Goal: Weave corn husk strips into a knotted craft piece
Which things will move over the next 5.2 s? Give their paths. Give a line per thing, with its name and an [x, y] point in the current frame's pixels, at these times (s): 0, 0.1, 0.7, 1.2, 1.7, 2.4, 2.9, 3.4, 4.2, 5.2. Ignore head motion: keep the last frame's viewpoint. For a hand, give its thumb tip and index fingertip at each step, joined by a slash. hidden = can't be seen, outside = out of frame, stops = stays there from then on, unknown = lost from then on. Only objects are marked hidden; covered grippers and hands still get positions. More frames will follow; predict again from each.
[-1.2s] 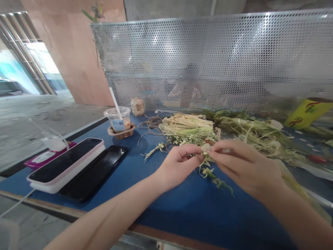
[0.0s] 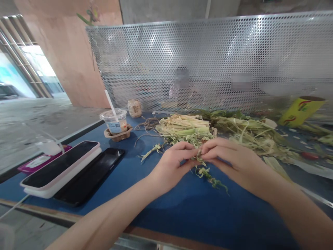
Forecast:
small knotted corn husk piece: [199, 153] [198, 151] [201, 149] [205, 147] [205, 147] [203, 149] [205, 146] [203, 147] [205, 151] [205, 155]
left hand: [197, 161]/[207, 159] [196, 158]/[205, 149] [193, 157]/[192, 129] [196, 157]/[192, 125] [195, 158]/[192, 126] [192, 151]/[188, 120] [194, 154]/[199, 139] [195, 151]/[198, 146] [198, 159]/[204, 154] [199, 158]/[201, 146]
right hand: [210, 158]/[205, 162] [211, 156]/[205, 161] [210, 155]/[211, 144] [214, 148]/[217, 135] [212, 151]/[220, 144] [201, 153]/[200, 147] [209, 144]/[206, 140] [213, 146]/[199, 139] [204, 153]/[200, 137] [203, 160]/[204, 141]

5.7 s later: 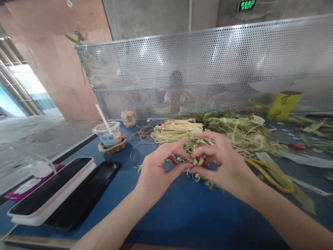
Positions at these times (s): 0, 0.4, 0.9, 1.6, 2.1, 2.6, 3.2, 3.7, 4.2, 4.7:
small knotted corn husk piece: [196, 162] [194, 165] [191, 159] [187, 165] [190, 168] [187, 162] [192, 159] [186, 160] stops
left hand: [189, 165]/[190, 140] [188, 162]/[182, 136] [185, 156]/[184, 149] [183, 153]/[178, 165] [184, 158]/[179, 168] [181, 157]/[179, 160] [188, 163]/[183, 180] [181, 149]/[182, 161] [178, 146]/[178, 159] [180, 149]/[179, 158]
right hand: [192, 168]/[195, 140] [190, 172]/[191, 144] [191, 165]/[189, 156] [193, 168]/[204, 177] [191, 165]/[186, 162] [185, 167]/[192, 169] [191, 159]/[195, 161] [185, 167]/[192, 156] [188, 169]/[206, 179] [189, 153]/[184, 158]

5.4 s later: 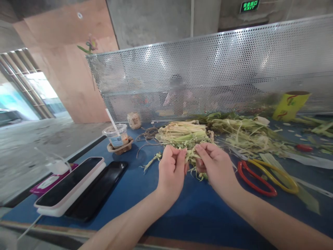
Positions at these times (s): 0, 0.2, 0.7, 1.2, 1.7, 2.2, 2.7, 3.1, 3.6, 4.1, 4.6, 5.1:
left hand: [183, 150]/[179, 159] [185, 152]/[182, 160] [183, 154]/[180, 160] [195, 164]/[188, 144] [197, 166]/[185, 141] [202, 166]/[195, 166] [202, 162]/[198, 168] [194, 159]/[189, 158] [194, 158]/[192, 169] [188, 154]/[193, 146] [187, 155]/[180, 165] [193, 161]/[189, 175]
right hand: [196, 144]/[200, 156] [194, 145]/[196, 153] [186, 162]/[194, 163] [191, 160]/[191, 156] [193, 155]/[193, 157] [195, 155]/[196, 161] [198, 151]/[197, 154] [191, 167]/[199, 169] [201, 167]/[219, 176] [188, 164]/[188, 154] [189, 160]/[194, 168] [190, 158]/[192, 155]

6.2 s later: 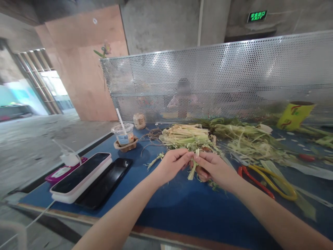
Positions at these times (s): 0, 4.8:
small knotted corn husk piece: [195, 159] [209, 161]
left hand: [193, 153]/[189, 167] [142, 185]/[141, 168]
right hand: [193, 156]/[196, 167] [206, 164]/[209, 169]

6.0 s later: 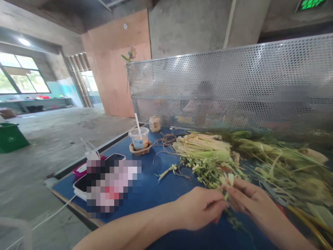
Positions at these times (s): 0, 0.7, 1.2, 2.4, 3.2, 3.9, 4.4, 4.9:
small knotted corn husk piece: [227, 187] [205, 175] [216, 180] [216, 185] [219, 184] [220, 182] [215, 179] [212, 183]
left hand: [224, 203]/[217, 218] [202, 167]/[204, 174] [212, 176]/[205, 192] [216, 182]/[220, 170] [217, 193]/[213, 197] [218, 189]/[214, 207] [216, 184]/[212, 179] [223, 190]/[216, 190]
right hand: [222, 184]/[222, 193] [204, 179]/[200, 177] [216, 183]/[216, 185] [211, 187]/[212, 193] [209, 185]/[210, 184] [223, 173]/[218, 181] [218, 179]/[210, 171] [221, 182]/[214, 184]

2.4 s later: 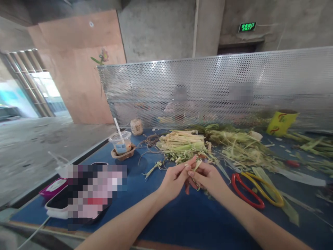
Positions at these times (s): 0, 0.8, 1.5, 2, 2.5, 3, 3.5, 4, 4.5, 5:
small knotted corn husk piece: [193, 169] [195, 168] [195, 165] [192, 165] [189, 168] [185, 165] [188, 170] stops
left hand: [191, 165]/[195, 157] [193, 175]/[191, 179] [194, 171]/[192, 186] [192, 167]/[190, 165] [196, 171]/[193, 173] [193, 168]/[186, 168] [194, 172]/[189, 174] [186, 160]/[192, 166] [188, 165]/[195, 167] [185, 163]/[192, 165]
right hand: [188, 170]/[190, 176] [187, 170]/[189, 170] [196, 158]/[194, 165] [194, 164]/[188, 160] [195, 165]/[191, 168] [193, 168]/[192, 163] [193, 177]/[202, 188] [191, 174]/[190, 176] [188, 172]/[187, 175] [192, 165]/[191, 175]

